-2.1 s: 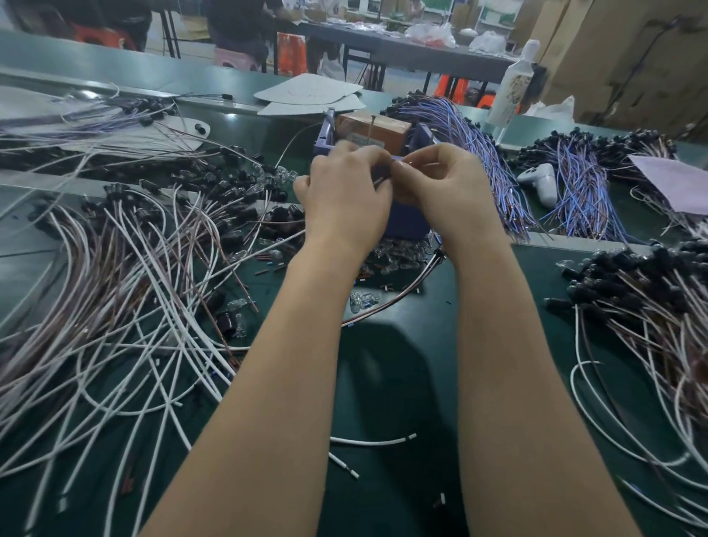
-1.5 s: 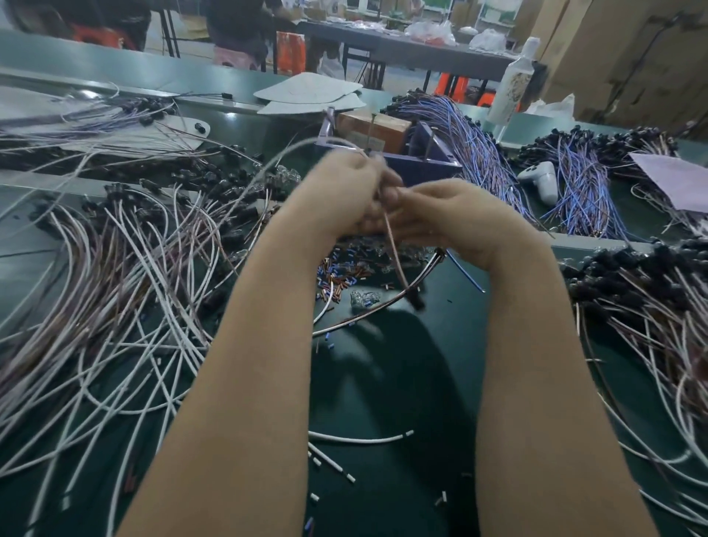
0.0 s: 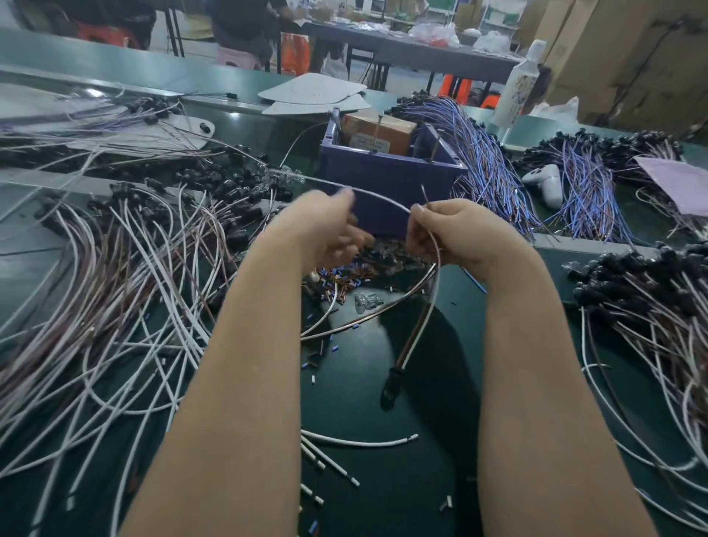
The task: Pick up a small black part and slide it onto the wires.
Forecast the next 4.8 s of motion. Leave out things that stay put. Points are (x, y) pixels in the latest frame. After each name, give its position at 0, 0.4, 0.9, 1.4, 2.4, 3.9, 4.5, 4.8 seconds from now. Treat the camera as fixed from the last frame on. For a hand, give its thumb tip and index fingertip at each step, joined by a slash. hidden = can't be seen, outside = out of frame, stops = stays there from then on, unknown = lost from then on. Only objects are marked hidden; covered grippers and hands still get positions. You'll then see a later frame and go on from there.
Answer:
white and brown wire pair with black socket: (435, 252) (406, 270) (390, 256) (407, 235) (419, 241) (414, 266) (403, 250) (403, 245)
left hand: (351, 193)/(361, 226) (320, 161)/(346, 182) (341, 196)/(355, 220) (353, 202)/(365, 221) (370, 208)/(381, 226) (397, 204)/(398, 217) (352, 172)/(363, 178) (350, 178)/(361, 170)
right hand: (406, 207)/(404, 233) (388, 221)/(383, 254) (386, 209)/(372, 212) (422, 195)/(402, 196) (432, 180)/(424, 181) (412, 182)/(405, 189) (425, 179)/(414, 187) (426, 186)/(424, 175)

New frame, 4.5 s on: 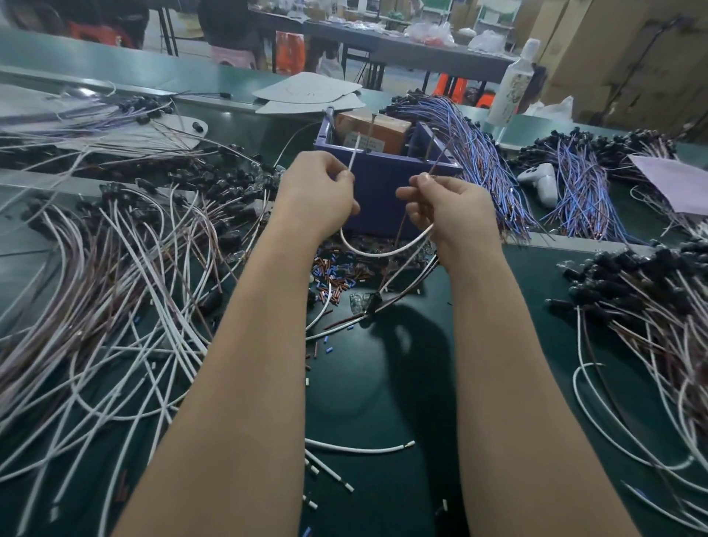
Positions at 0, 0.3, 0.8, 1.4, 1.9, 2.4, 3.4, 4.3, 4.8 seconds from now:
white and brown wire pair with black socket: (398, 250) (398, 246) (401, 246) (401, 248) (370, 250) (377, 327) (389, 199) (380, 192) (267, 228)
left hand: (346, 171)/(357, 177) (344, 177)/(355, 169) (348, 176)/(359, 168) (351, 175)/(364, 166) (406, 127)/(400, 133) (388, 313)/(385, 307) (394, 200)/(388, 199) (384, 196)/(377, 204) (360, 160)/(371, 172)
right hand: (420, 178)/(409, 186) (421, 185)/(419, 174) (422, 185)/(420, 165) (425, 186)/(417, 167) (366, 201)/(358, 205) (402, 253)/(397, 263) (394, 184)/(397, 195) (381, 172)/(381, 183) (379, 241)/(375, 244)

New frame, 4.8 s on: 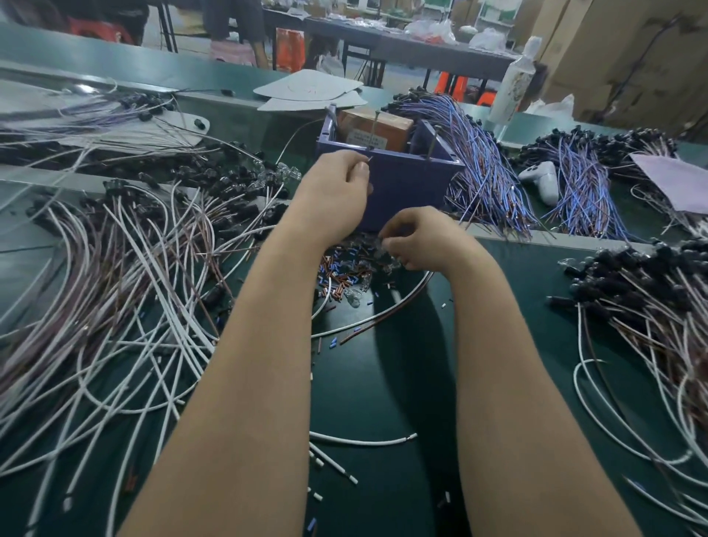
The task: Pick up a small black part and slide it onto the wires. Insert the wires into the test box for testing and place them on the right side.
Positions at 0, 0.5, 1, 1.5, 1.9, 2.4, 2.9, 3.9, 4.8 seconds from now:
white and brown wire pair with black socket: (271, 227) (359, 162) (364, 162) (376, 172) (380, 172) (387, 173) (384, 173) (342, 163) (377, 252)
small clear bulb: hidden (376, 233) (379, 155) (386, 159) (390, 167) (396, 168) (392, 168) hidden hidden
left hand: (364, 160)/(375, 172) (360, 166)/(369, 152) (360, 172)/(370, 156) (377, 179)/(390, 165) (377, 180)/(391, 168) (381, 179)/(385, 175) (376, 178)/(380, 175) (348, 160)/(368, 176) (331, 173)/(353, 185)
right hand: (381, 241)/(378, 243) (370, 231)/(375, 235) (385, 160)/(390, 149) (394, 164)/(385, 156) (396, 165)/(387, 159) (400, 165)/(398, 165) (395, 165)/(389, 170) (389, 205)/(387, 231) (368, 246)/(365, 261)

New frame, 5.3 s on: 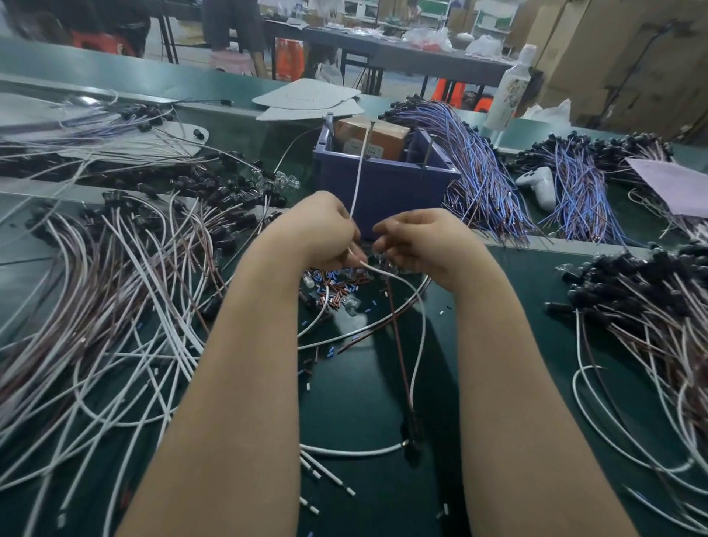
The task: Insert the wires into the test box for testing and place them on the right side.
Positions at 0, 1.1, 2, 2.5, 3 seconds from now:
left hand: (346, 225)/(357, 238) (343, 217)/(349, 242) (353, 212)/(356, 234) (361, 211)/(367, 228) (362, 209)/(367, 225)
right hand: (383, 227)/(371, 234) (388, 219)/(373, 222) (431, 195)/(421, 194) (427, 194)/(416, 189) (425, 193)/(413, 188)

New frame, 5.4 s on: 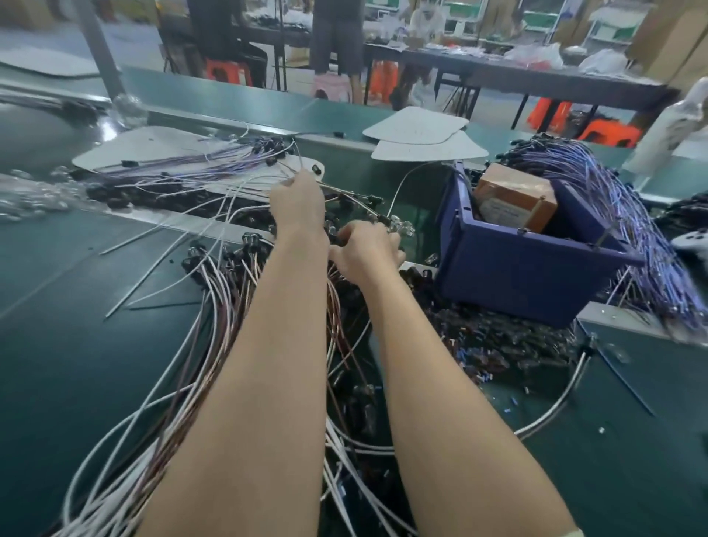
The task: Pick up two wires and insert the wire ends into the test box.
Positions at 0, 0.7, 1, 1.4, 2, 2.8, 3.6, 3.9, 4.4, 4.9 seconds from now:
white and brown wire pair with black socket: (299, 166) (431, 243) (408, 283) (457, 339) (508, 326) (545, 373) (547, 467) (524, 491) (545, 437) (535, 433)
left hand: (308, 185)/(318, 189) (556, 234)/(557, 224) (480, 263)/(484, 258) (453, 306)/(446, 319) (526, 259)/(551, 287) (565, 316)/(577, 357) (517, 268)/(545, 291) (508, 250)/(540, 268) (565, 271)/(577, 306) (537, 268)/(559, 298)
right hand: (328, 240)/(342, 236) (628, 231)/(602, 245) (558, 286)/(545, 292) (466, 337)/(473, 325) (541, 286)/(538, 322) (614, 270)/(600, 285) (594, 345)/(588, 354) (536, 379)/(541, 387) (599, 257)/(584, 285) (584, 279)/(571, 295)

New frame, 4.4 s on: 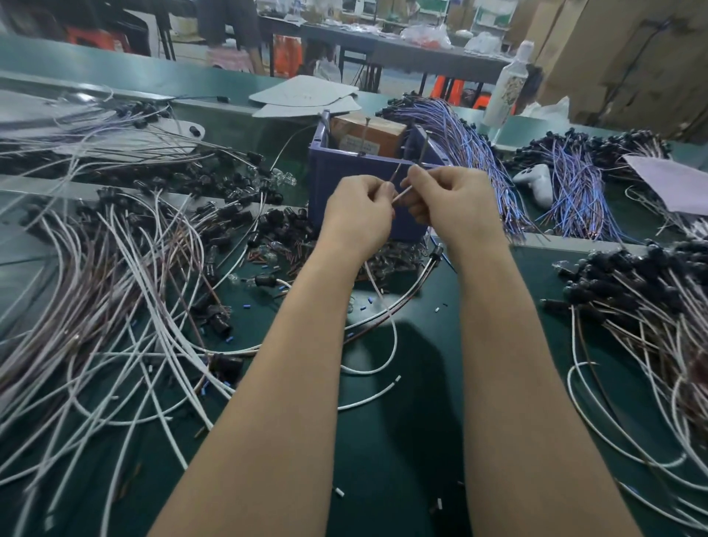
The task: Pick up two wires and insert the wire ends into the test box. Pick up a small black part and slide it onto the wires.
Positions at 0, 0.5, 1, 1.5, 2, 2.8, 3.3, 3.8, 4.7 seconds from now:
white and brown wire pair with black socket: (389, 321) (383, 320) (381, 314) (400, 309) (374, 336) (384, 345) (386, 345) (385, 346) (459, 341)
left hand: (388, 182)/(398, 209) (369, 184)/(387, 206) (360, 173)/(381, 191) (372, 176)/(390, 181) (359, 200)/(360, 212) (360, 204)/(361, 214) (365, 203)/(366, 214) (364, 205)/(366, 213) (291, 187)/(289, 204)
right hand: (412, 168)/(402, 191) (412, 193)/(411, 211) (355, 221)/(350, 240) (363, 204)/(348, 215) (402, 173)/(377, 198) (415, 190)/(408, 191) (415, 194)/(406, 200) (415, 194)/(407, 200) (295, 268)/(305, 272)

